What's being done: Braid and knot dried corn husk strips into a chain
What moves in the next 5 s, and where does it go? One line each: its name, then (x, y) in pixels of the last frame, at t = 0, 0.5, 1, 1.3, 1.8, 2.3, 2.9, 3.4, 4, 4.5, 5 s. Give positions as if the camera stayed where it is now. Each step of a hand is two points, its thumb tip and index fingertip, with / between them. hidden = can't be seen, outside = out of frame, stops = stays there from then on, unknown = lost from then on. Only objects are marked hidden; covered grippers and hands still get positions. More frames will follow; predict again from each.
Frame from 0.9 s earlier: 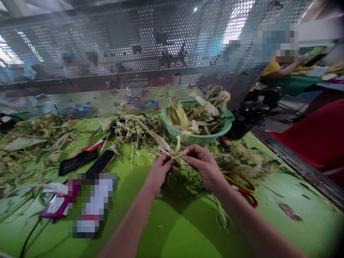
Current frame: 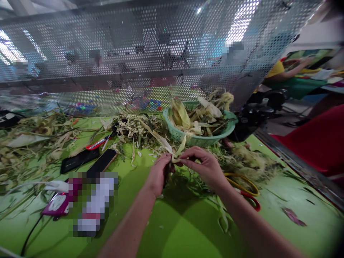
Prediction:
left hand: (173, 158)/(175, 159) (174, 157)/(176, 162) (174, 156)/(173, 162) (177, 159)/(177, 161) (180, 162)/(178, 161) (172, 157)/(172, 159) (173, 160)/(173, 163) (180, 165)/(182, 163) (176, 158)/(179, 157) (180, 164)/(180, 167) (175, 168)/(175, 161)
right hand: (182, 160)/(181, 159) (183, 160)/(180, 155) (182, 164)/(174, 163) (181, 161)/(180, 163) (181, 158)/(183, 160) (178, 164)/(176, 164) (180, 162)/(179, 162) (179, 161)/(179, 160) (182, 159)/(181, 156) (178, 163)/(177, 162) (178, 162)/(177, 160)

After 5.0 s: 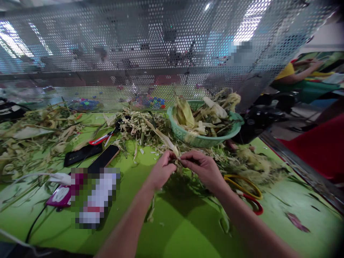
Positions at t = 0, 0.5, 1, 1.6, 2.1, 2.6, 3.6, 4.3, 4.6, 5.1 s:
left hand: (178, 166)/(179, 160) (180, 161)/(179, 159) (179, 161)/(179, 157) (182, 167)/(181, 159) (182, 167)/(181, 160) (179, 162)/(178, 159) (180, 161)/(177, 160) (178, 158)/(174, 157) (177, 159)/(175, 157) (175, 159)/(175, 158)

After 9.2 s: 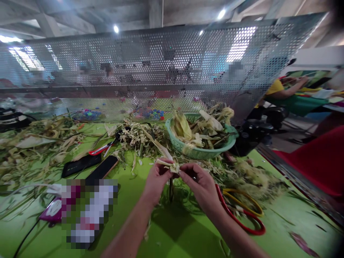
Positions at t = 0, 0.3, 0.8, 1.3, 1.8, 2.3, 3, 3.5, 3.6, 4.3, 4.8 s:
knotted corn husk strips: (174, 168) (174, 168) (173, 168) (176, 170) (175, 171) (175, 173) (174, 176) (176, 183) (176, 183) (175, 179) (176, 177)
left hand: (175, 170)/(171, 164) (175, 169)/(171, 164) (176, 169)/(171, 165) (177, 172)/(173, 167) (177, 173)/(173, 167) (178, 175)/(176, 173) (173, 180)/(177, 178) (171, 185)/(181, 185) (171, 185)/(181, 184) (173, 184)/(177, 180) (177, 181)/(177, 175)
right hand: (181, 172)/(181, 170) (181, 172)/(183, 170) (182, 174)/(180, 172) (182, 172)/(183, 174) (183, 172)/(183, 173) (181, 174)/(178, 167) (179, 178)/(176, 174) (183, 182)/(180, 183) (182, 181)/(181, 183) (182, 172)/(182, 175) (180, 172)/(182, 177)

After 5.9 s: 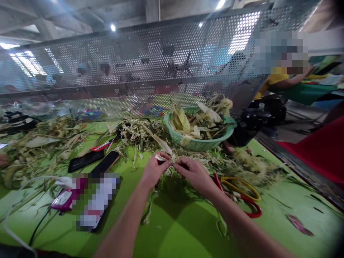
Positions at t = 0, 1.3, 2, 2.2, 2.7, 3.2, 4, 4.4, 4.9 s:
knotted corn husk strips: (171, 161) (172, 162) (175, 167) (175, 169) (176, 161) (176, 162) (180, 166) (178, 163) (176, 158)
left hand: (174, 161)/(169, 159) (176, 165)/(173, 161) (178, 170)/(177, 167) (178, 171)/(176, 168) (176, 162)/(176, 160) (179, 165)/(180, 163) (185, 174)/(183, 175) (180, 165)/(182, 162) (175, 162)/(177, 161)
right hand: (174, 165)/(180, 172) (176, 163)/(175, 162) (178, 162)/(181, 165) (179, 160)/(182, 163) (181, 157)/(183, 159) (180, 160)/(181, 161) (180, 159)/(181, 162) (181, 159)/(182, 164) (185, 156)/(185, 153)

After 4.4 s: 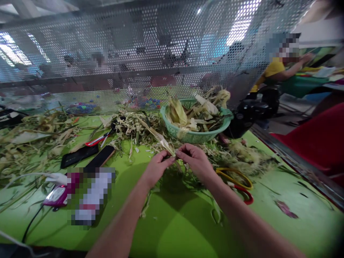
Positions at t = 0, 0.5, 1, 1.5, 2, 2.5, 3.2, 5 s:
knotted corn husk strips: (174, 156) (172, 151) (168, 151) (169, 153) (168, 153) (167, 152) (167, 151) (169, 153)
left hand: (176, 158)/(179, 154) (171, 155)/(173, 154) (170, 154)/(165, 149) (171, 153)/(168, 152) (170, 152)/(167, 151) (170, 152)/(170, 152) (166, 148)/(168, 155) unknown
right hand: (177, 151)/(179, 156) (181, 148)/(181, 146) (172, 158)/(174, 158) (175, 159)/(176, 161) (173, 157)/(174, 159) (175, 158)/(175, 162) (174, 154)/(175, 155) (175, 153)/(177, 158)

